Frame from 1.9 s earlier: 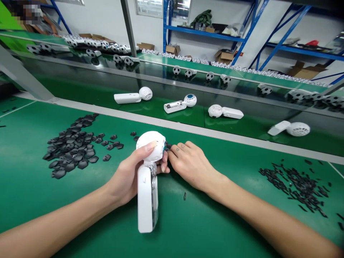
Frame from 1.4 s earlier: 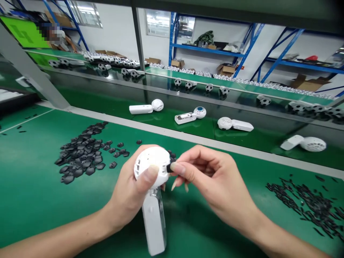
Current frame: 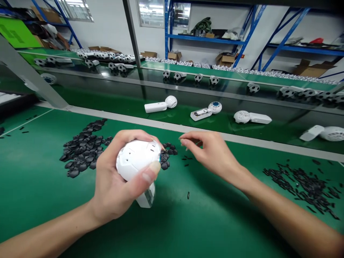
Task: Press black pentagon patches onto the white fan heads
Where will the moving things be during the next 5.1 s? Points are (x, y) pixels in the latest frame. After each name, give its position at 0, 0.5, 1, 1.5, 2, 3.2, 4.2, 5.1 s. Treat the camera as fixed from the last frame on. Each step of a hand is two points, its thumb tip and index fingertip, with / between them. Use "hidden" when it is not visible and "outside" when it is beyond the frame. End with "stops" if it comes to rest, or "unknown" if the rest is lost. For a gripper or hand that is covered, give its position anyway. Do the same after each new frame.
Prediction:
white handheld fan with ball head: (141, 168) (143, 165) (143, 161) (161, 195) (163, 202) (168, 207) (161, 209) (163, 207)
black pentagon patch: (148, 171) (148, 165) (150, 151) (155, 156) (158, 160) hidden hidden hidden
black pentagon patch: hidden hidden (175, 147) (164, 161) (163, 178) hidden (168, 205) (170, 206)
left hand: (162, 161)/(152, 145) (169, 160)/(153, 140) (170, 153)/(149, 133) (169, 148)/(164, 151) (174, 157)/(165, 159) (166, 161)/(166, 166) (176, 179)/(175, 184) (178, 177)/(176, 184)
right hand: (184, 140)/(178, 142) (176, 153)/(177, 152) (184, 149)/(181, 154) (167, 159)/(169, 166) (167, 176)/(170, 183) (161, 187)/(172, 178) (181, 145)/(182, 149) (175, 148)/(175, 148)

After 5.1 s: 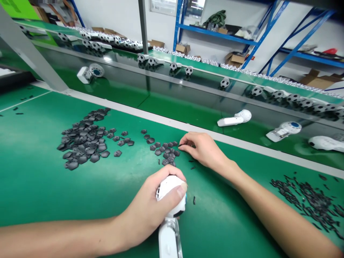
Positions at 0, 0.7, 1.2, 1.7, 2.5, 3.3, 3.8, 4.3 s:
white handheld fan with ball head: (171, 214) (176, 211) (169, 202) (210, 107) (202, 118) (217, 113) (224, 112) (217, 110)
black pentagon patch: hidden (186, 185) (164, 155) (222, 101) (203, 123) hidden hidden hidden
black pentagon patch: (178, 214) (171, 189) (167, 174) hidden hidden hidden hidden hidden
black pentagon patch: (180, 147) (196, 135) (193, 145) (259, 143) (256, 122) (234, 147) (228, 130) hidden
left hand: (190, 183)/(183, 188) (196, 206)/(188, 177) (175, 158)/(172, 153) (232, 105)/(216, 89) (223, 107)/(202, 122) (224, 105)/(222, 104) (243, 106)/(233, 106) (243, 124)/(219, 104)
right hand: (180, 147)/(180, 148) (191, 142)/(190, 136) (191, 147)/(193, 148) (263, 141)/(267, 156) (258, 123)/(263, 134) (249, 152)/(242, 160) (232, 131)/(236, 139) (231, 129)/(230, 137)

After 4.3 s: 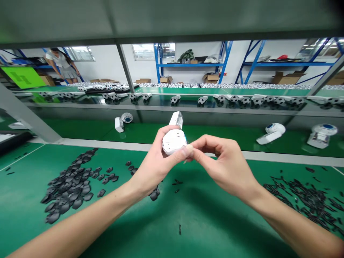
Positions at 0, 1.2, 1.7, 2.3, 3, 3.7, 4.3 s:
white handheld fan with ball head: (174, 136) (151, 118) (150, 119) (152, 122) (158, 123) (168, 122) (159, 118)
black pentagon patch: hidden hidden hidden (161, 128) (169, 142) hidden hidden
black pentagon patch: hidden hidden (169, 168) (171, 160) (183, 136) (176, 147) hidden
left hand: (192, 145)/(179, 130) (168, 122)/(155, 110) (167, 124)/(156, 112) (162, 122)/(155, 115) (162, 124)/(163, 126) (172, 136)/(176, 137) (173, 132)/(165, 129)
right hand: (186, 150)/(186, 158) (166, 180)/(163, 176) (167, 172)/(169, 171) (168, 164)/(166, 161) (183, 138)/(182, 139) (172, 147)/(178, 150) (179, 139)/(173, 138)

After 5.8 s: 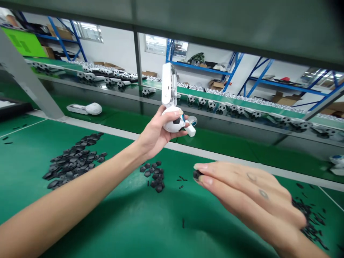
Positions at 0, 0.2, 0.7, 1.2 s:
white handheld fan with ball head: (171, 102) (172, 104) (180, 105) (201, 121)
black pentagon patch: (177, 120) (175, 124) (178, 137) hidden
black pentagon patch: (197, 175) (206, 174) (224, 147) (206, 143)
left hand: (184, 113)/(178, 110) (180, 112)/(176, 113) (188, 110)/(184, 113) (201, 134)/(195, 135)
right hand: (215, 189)/(197, 189) (217, 182)/(208, 194) (224, 145)/(229, 151) (209, 140)/(205, 148)

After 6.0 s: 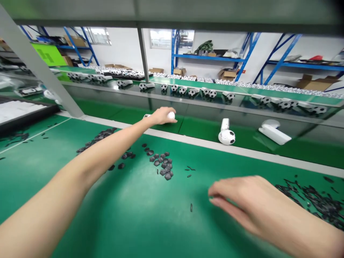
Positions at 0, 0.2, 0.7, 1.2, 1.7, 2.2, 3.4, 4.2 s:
white handheld fan with ball head: (163, 116) (165, 104) (174, 120) (177, 120) (176, 119) (176, 122) (183, 123) (185, 125)
left hand: (176, 120)/(174, 112) (172, 89)/(170, 93) (187, 102)/(179, 107) (182, 112)/(179, 107) (186, 110)/(179, 109) (190, 112)/(181, 113) (193, 106)/(186, 111) (193, 104)/(192, 111)
right hand: (209, 192)/(209, 200) (189, 168)/(186, 169) (173, 163)/(169, 161) (173, 159)/(175, 161) (178, 148)/(180, 150) (178, 147)/(181, 149) (195, 122)/(194, 126) (190, 123)/(194, 127)

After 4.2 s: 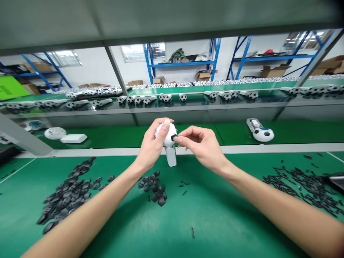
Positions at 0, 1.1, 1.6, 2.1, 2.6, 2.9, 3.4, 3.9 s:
left hand: (170, 120)/(173, 124) (170, 123)/(171, 124) (171, 124)/(171, 125) (171, 123)/(171, 125) (171, 123)/(170, 125) (171, 124)/(170, 125) (170, 123)/(169, 124) (180, 134)/(167, 126)

